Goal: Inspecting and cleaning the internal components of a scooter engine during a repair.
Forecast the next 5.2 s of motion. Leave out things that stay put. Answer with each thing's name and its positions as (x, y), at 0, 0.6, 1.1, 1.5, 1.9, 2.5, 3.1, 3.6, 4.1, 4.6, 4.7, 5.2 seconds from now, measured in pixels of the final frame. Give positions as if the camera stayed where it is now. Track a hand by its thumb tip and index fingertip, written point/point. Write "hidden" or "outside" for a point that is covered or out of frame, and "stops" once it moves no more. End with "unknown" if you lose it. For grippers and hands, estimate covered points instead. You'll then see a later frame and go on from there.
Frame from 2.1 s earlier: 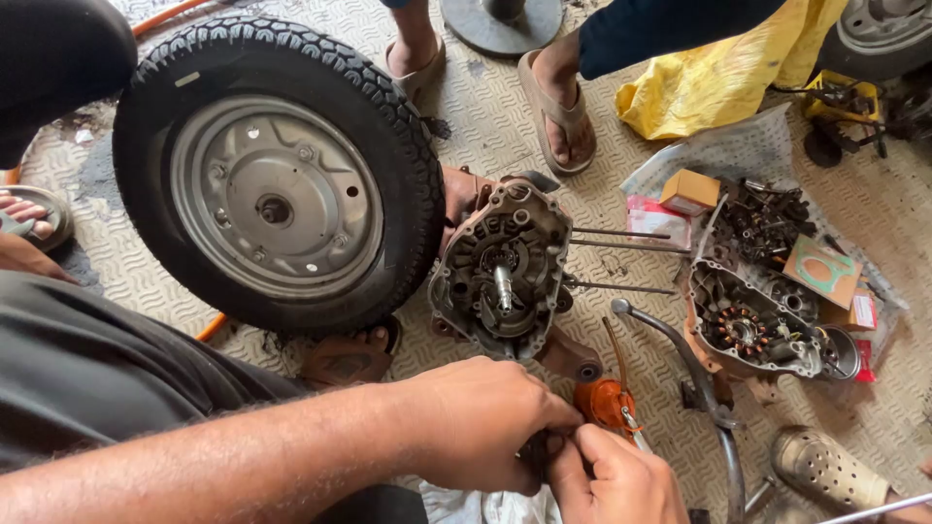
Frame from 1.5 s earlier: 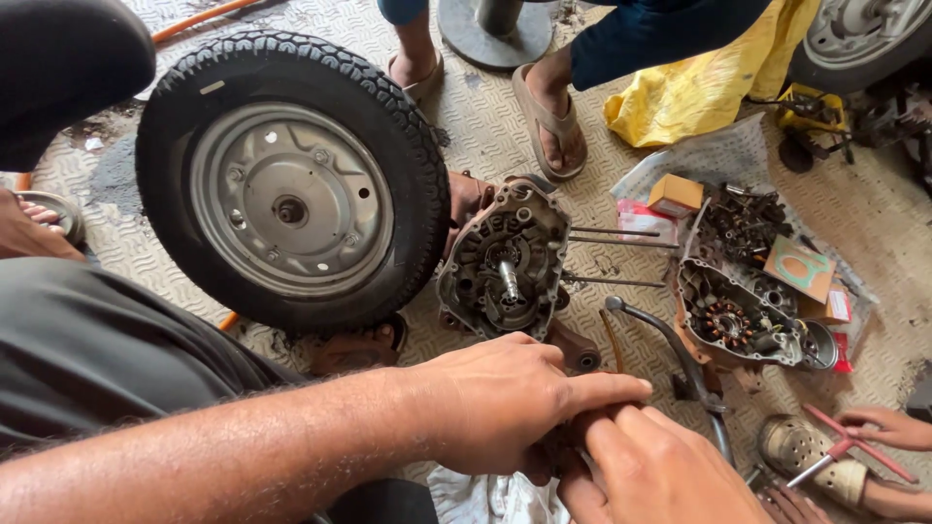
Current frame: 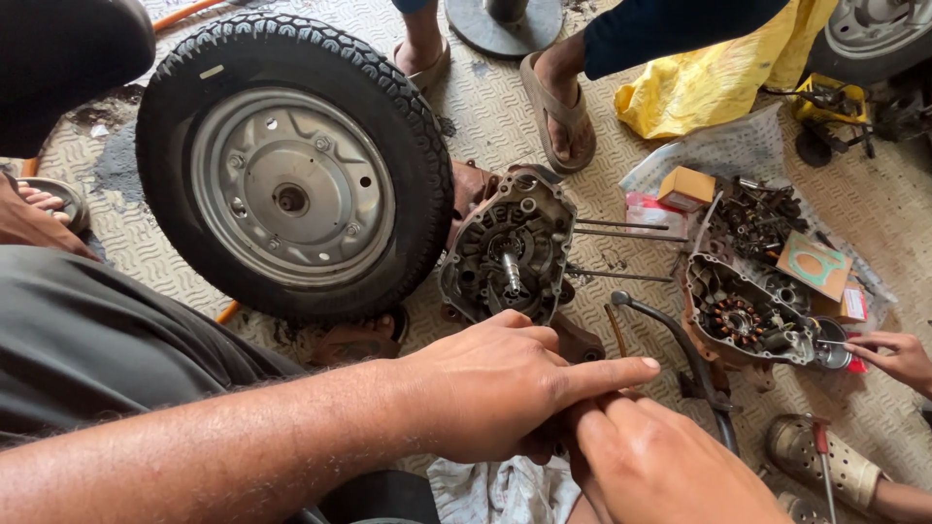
right hand: (593, 462)/(599, 433) (578, 448)/(610, 441) (584, 450)/(616, 451) (588, 444)/(623, 453) (588, 443)/(616, 438) (585, 437)/(615, 436) (583, 448)/(606, 432) (582, 455)/(607, 437) (576, 460)/(609, 443) (575, 457)/(599, 438) (576, 449)/(606, 448) (574, 451)/(611, 442)

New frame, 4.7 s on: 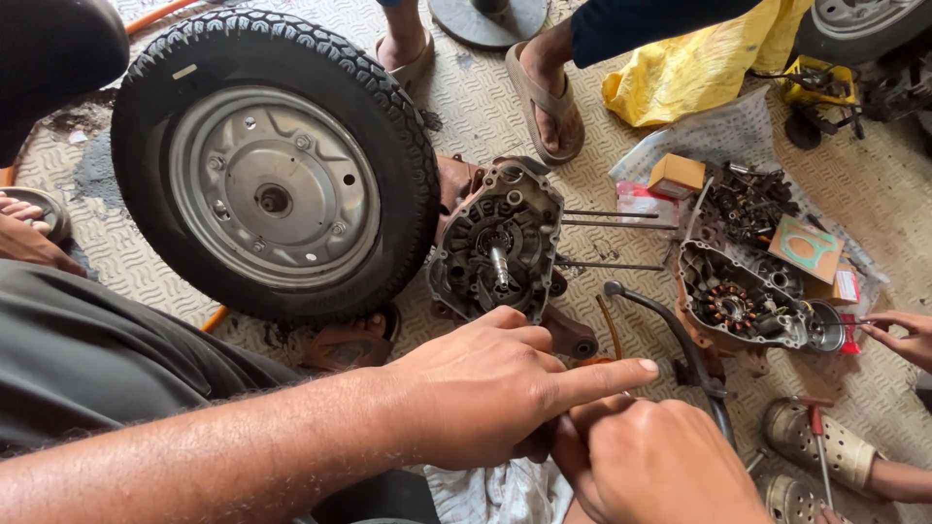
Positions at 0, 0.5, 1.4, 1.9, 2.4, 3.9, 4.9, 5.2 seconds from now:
small metal oil pump: (543, 435) (549, 433) (548, 433) (541, 429) (551, 429) (550, 424) (553, 424) (563, 425)
left hand: (545, 436)/(649, 362) (546, 440)/(649, 356) (554, 428)/(651, 358) (544, 422)/(646, 356) (554, 428)/(651, 355) (558, 419)/(650, 349) (557, 412)/(656, 346) (560, 426)/(657, 350)
right hand: (569, 442)/(599, 441) (567, 444)/(604, 434) (558, 435)/(598, 425) (562, 430)/(599, 439) (561, 431)/(605, 435) (567, 423)/(600, 434) (570, 426)/(608, 435) (573, 442)/(602, 433)

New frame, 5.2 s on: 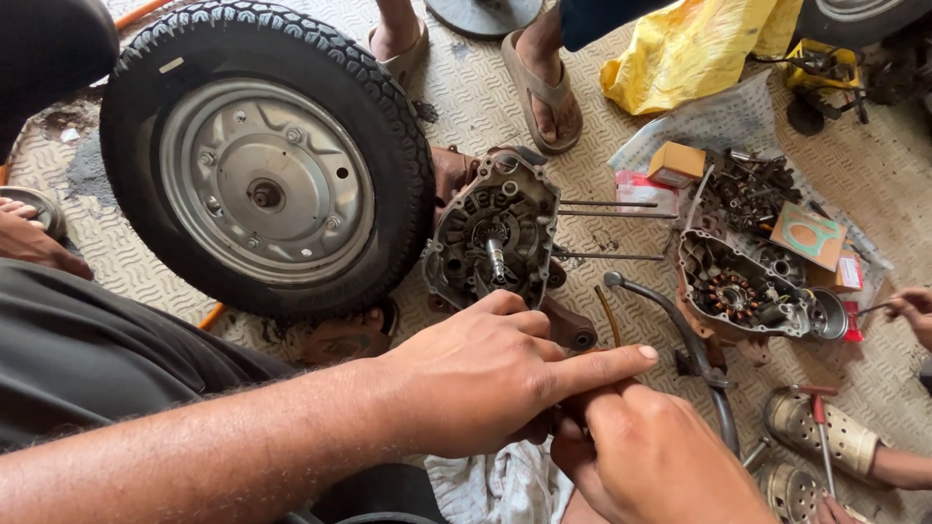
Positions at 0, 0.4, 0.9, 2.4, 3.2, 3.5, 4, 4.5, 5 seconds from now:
small metal oil pump: (558, 421) (563, 417) (564, 413) (578, 406) (572, 412) (577, 411) (575, 387) (612, 393) (610, 396)
left hand: (553, 422)/(649, 343) (556, 420)/(651, 346) (554, 421)/(649, 340) (552, 425)/(651, 332) (557, 429)/(655, 337) (555, 424)/(651, 340) (604, 438)/(603, 363) (601, 346)/(593, 374) (603, 350)/(585, 311)
right hand: (570, 437)/(599, 427) (571, 440)/(599, 434) (567, 437)/(592, 420) (573, 422)/(605, 421) (570, 425)/(605, 425) (568, 422)/(600, 417) (619, 405)/(604, 395) (651, 364)/(586, 356) (651, 378)/(611, 357)

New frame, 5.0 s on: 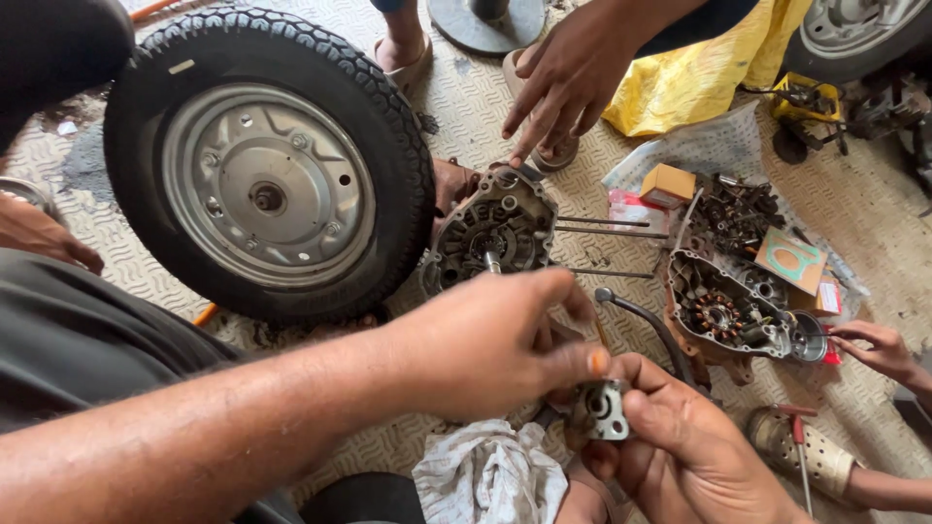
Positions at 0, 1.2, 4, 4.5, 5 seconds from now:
small metal oil pump: (603, 410) hidden (625, 447) hidden hidden
white cloth rag: (489, 475) (484, 474) (551, 341) (572, 426) (576, 401)
left hand: (603, 367)/(583, 327) (549, 352)/(531, 299) (551, 345)/(557, 319) (538, 474)/(596, 428) (536, 413)/(581, 366)
right hand: (643, 394)/(604, 372) (470, 478)/(480, 430) (703, 441)/(633, 407) unknown

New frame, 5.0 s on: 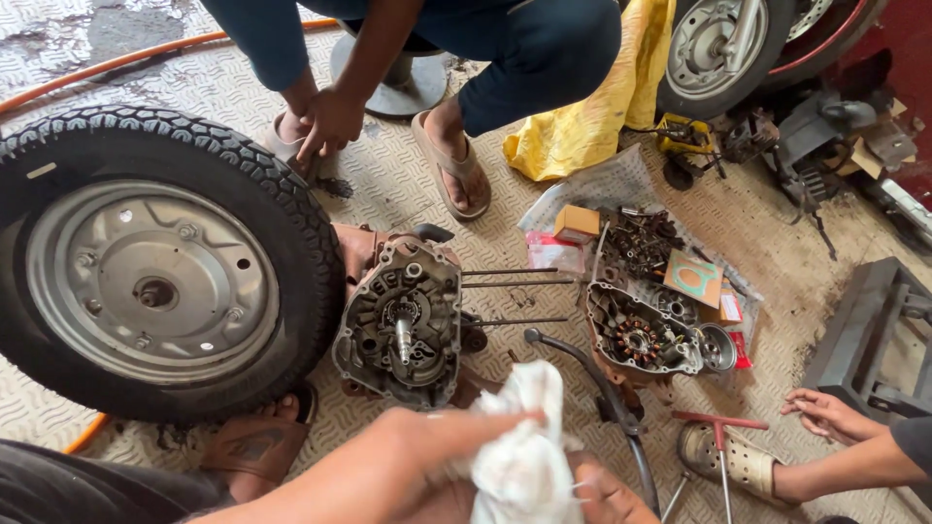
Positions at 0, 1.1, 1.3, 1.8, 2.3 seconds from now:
small metal oil pump: hidden (569, 466) (568, 455) (545, 481) hidden
white cloth rag: (524, 448) (459, 376) (361, 434) (492, 455) (461, 436)
left hand: (485, 471)/(525, 413) (436, 370)/(463, 354) (444, 479)/(476, 413) (478, 460)/(515, 471) (441, 398)/(497, 386)

